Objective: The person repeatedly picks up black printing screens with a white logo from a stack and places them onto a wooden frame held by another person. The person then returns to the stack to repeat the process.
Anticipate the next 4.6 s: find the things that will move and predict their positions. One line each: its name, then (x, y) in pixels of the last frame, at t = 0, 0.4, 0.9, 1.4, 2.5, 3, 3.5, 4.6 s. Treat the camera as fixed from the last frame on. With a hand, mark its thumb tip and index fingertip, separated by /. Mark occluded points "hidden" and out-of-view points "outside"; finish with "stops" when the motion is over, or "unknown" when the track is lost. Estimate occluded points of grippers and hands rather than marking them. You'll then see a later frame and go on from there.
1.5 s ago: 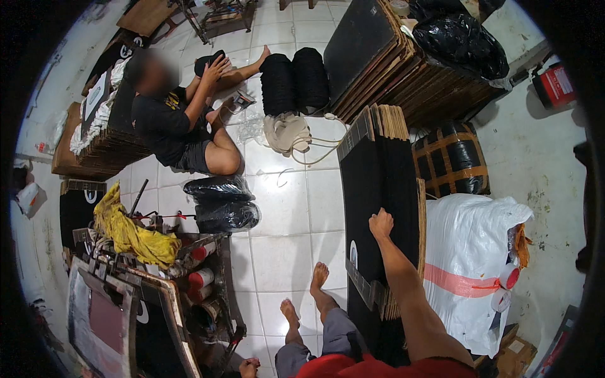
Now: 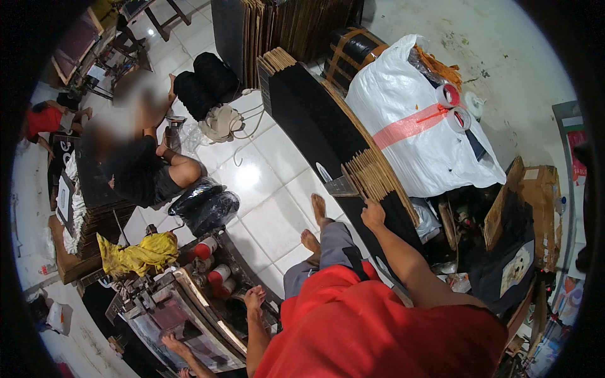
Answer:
board with black logo-printed fabric: (212, 355) (212, 355) (212, 355) (212, 355) (212, 355) (212, 355) (209, 342) (292, 302)
left hand: (259, 285)/(259, 288) (256, 290)/(256, 290) (264, 304)/(265, 304) (273, 286)/(273, 286) (298, 307)/(299, 308) (251, 329)/(252, 328) (238, 348)/(238, 342) (231, 349)/(222, 343)
right hand: (365, 210)/(367, 202) (355, 209)/(357, 188) (353, 211)/(357, 189) (377, 247)/(381, 232) (382, 250)/(384, 250) (362, 243)/(361, 237) (279, 282)/(276, 273) (384, 316)/(376, 305)

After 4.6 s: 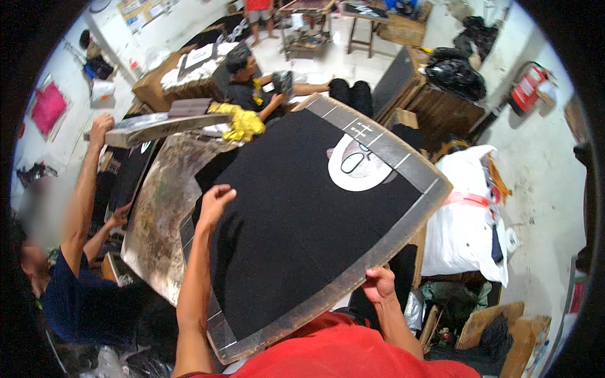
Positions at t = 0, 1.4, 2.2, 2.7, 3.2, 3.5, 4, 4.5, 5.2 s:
board with black logo-printed fabric: (302, 222) (359, 264) (375, 276) (376, 267) (380, 266) (380, 267) (383, 242) stops
left hand: (234, 192)/(231, 187) (350, 299)/(356, 282) (275, 299)/(273, 289) (272, 294)/(268, 285) (268, 293)/(264, 286) (269, 292)/(266, 284) (270, 285)/(266, 279) (258, 258)/(256, 260) (288, 264)/(288, 267)
right hand: (368, 272)/(370, 255) (352, 304)/(354, 304) (356, 304)/(358, 303) (365, 295)/(366, 297) (371, 293)/(371, 296) (372, 292)/(373, 294) (361, 305)/(366, 306) (357, 317)/(358, 317) (397, 248)/(395, 248)

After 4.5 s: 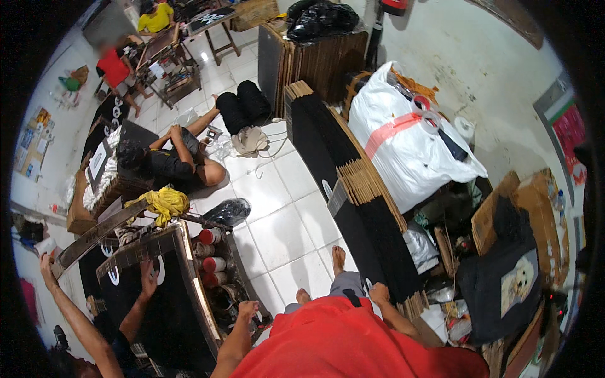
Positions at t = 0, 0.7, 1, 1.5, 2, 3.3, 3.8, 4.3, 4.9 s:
left hand: (258, 302)/(258, 304) (284, 289)/(286, 292) (288, 278)/(289, 279) (287, 266)/(287, 271) (290, 271)/(290, 277) (294, 276)/(295, 279) (296, 277)/(295, 280) (295, 277)/(295, 280) (274, 280)/(277, 282)
right hand: (374, 290)/(374, 288) (365, 209)/(363, 210) (364, 232)/(366, 234) (359, 214)/(359, 215) (363, 224)/(364, 226) (362, 222)/(362, 224) (363, 225)/(363, 227) (362, 223)/(361, 225) (359, 220)/(358, 223)

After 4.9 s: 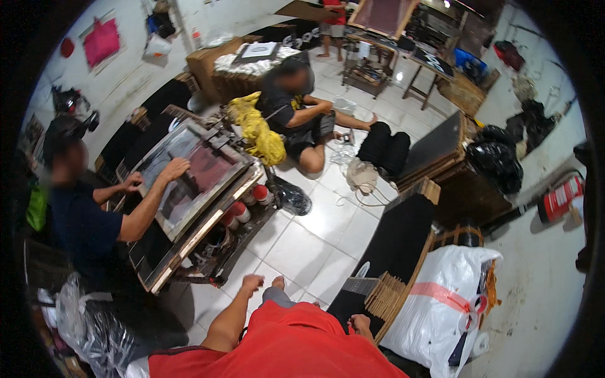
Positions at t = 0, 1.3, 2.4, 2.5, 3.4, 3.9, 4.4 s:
board with black logo-printed fabric: (161, 244) (172, 203) (181, 263) (194, 318) (334, 267) (344, 313) (349, 230)
left hand: (262, 276)/(261, 280) (184, 230)/(192, 234) (200, 271)/(204, 274) (205, 246)/(207, 247) (410, 149)/(380, 140) (371, 330)/(382, 302) (310, 259)/(314, 249)
right hand: (354, 316)/(351, 317) (271, 232)/(271, 233) (261, 281)/(265, 281) (288, 313)/(293, 309) (324, 367)/(330, 361) (369, 357)/(387, 353) (358, 265)/(364, 266)

